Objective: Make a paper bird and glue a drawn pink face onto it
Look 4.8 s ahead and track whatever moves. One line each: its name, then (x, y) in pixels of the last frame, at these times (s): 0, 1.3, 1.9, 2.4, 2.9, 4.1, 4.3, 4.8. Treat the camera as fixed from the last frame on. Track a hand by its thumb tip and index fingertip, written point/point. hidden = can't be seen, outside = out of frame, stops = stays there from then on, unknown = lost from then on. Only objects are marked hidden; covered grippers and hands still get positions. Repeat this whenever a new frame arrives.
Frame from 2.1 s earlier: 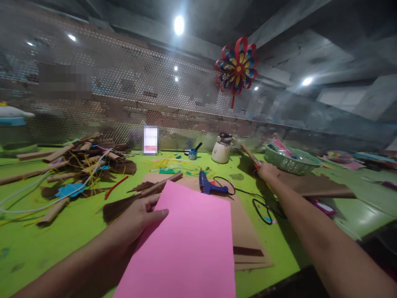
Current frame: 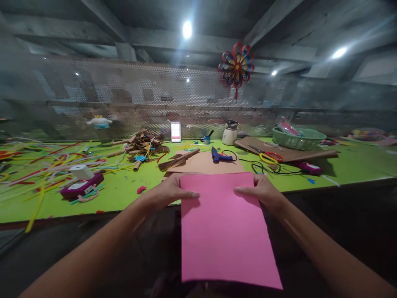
pink paper sheet: (225, 228) (223, 226) (220, 170) (222, 181) (222, 194) (223, 197) stops
left hand: (202, 197)/(206, 190) (196, 194)/(198, 191) (206, 153)/(206, 152) (197, 159)/(200, 169) (206, 173)/(205, 170) (207, 172)/(205, 174) (207, 172)/(205, 175) (204, 174)/(200, 173)
right hand: (235, 192)/(233, 188) (238, 191)/(239, 190) (232, 153)/(231, 150) (231, 168)/(233, 168) (225, 174)/(231, 172) (217, 174)/(222, 173) (219, 173)/(223, 173) (222, 174)/(227, 172)

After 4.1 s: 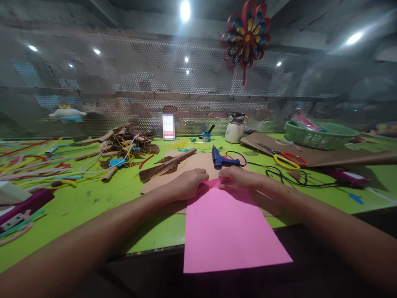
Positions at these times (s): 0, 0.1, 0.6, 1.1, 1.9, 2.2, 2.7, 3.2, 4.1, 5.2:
pink paper sheet: (230, 225) (230, 226) (230, 225) (225, 223) (224, 216) stops
right hand: (220, 187)/(228, 185) (223, 186)/(229, 186) (227, 188)/(235, 185) (226, 186)/(237, 181) (226, 183)/(230, 184) (227, 183)/(233, 183) (228, 181)/(236, 182) (231, 182)/(235, 189) (235, 196)/(238, 198) unknown

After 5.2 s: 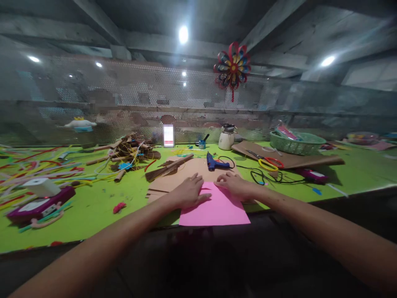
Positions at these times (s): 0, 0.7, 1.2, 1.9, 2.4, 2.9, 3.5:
left hand: (212, 198)/(206, 185) (207, 197)/(207, 189) (207, 195)/(207, 190) (206, 195)/(198, 192) (202, 196)/(197, 191) (182, 166)/(190, 163) (194, 180)/(196, 179)

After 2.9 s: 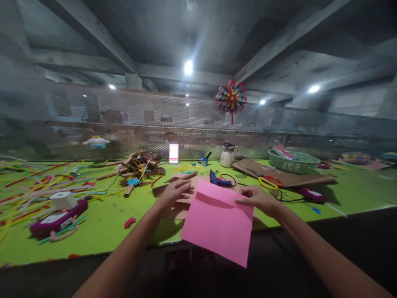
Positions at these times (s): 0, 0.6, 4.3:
pink paper sheet: (220, 221) (217, 223) (194, 202)
scissors with red and yellow handles: (267, 180) (267, 180) (253, 249)
left hand: (193, 181)/(198, 179) (204, 194)/(205, 194) (184, 170)/(185, 168)
right hand: (235, 200)/(242, 202) (244, 206)/(243, 211) (267, 265)/(236, 264)

